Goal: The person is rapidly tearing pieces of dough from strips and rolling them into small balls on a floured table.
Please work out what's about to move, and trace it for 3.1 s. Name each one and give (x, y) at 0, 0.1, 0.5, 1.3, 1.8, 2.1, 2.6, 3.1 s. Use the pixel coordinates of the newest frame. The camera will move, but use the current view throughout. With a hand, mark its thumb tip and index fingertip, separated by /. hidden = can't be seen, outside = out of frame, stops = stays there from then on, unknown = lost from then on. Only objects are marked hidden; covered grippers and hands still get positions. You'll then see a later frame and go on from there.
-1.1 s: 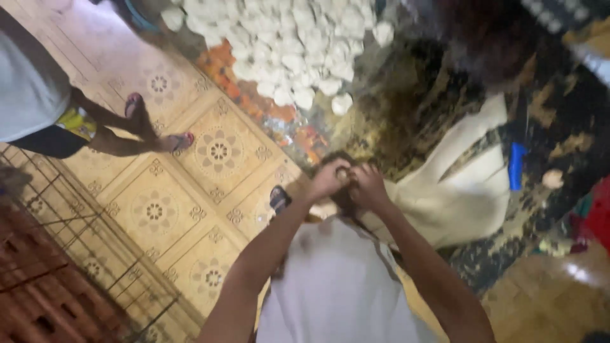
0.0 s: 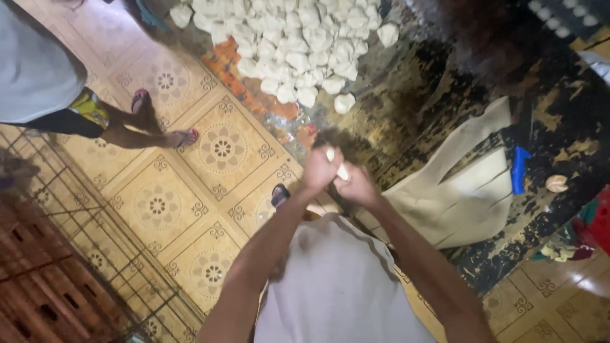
strip of white dough: (344, 174) (336, 185) (332, 175) (333, 183) (340, 160) (340, 177) (340, 172) (300, 176)
small white dough ball: (330, 153) (330, 138) (321, 109) stops
small white dough ball: hidden hidden hidden (324, 166) (295, 91) hidden hidden hidden
left hand: (341, 154)/(337, 161) (337, 134)/(329, 137) (340, 181)/(340, 169) (331, 163)/(330, 167) (328, 138)/(307, 105) (340, 179)/(342, 173) (341, 144)/(334, 153) (302, 181)/(319, 164)
right hand: (334, 181)/(338, 176) (330, 191)/(330, 178) (323, 187)/(329, 164) (325, 185)/(332, 191) (327, 167)/(336, 151) (333, 195)/(338, 167) (326, 177)/(333, 180) (301, 189)/(304, 175)

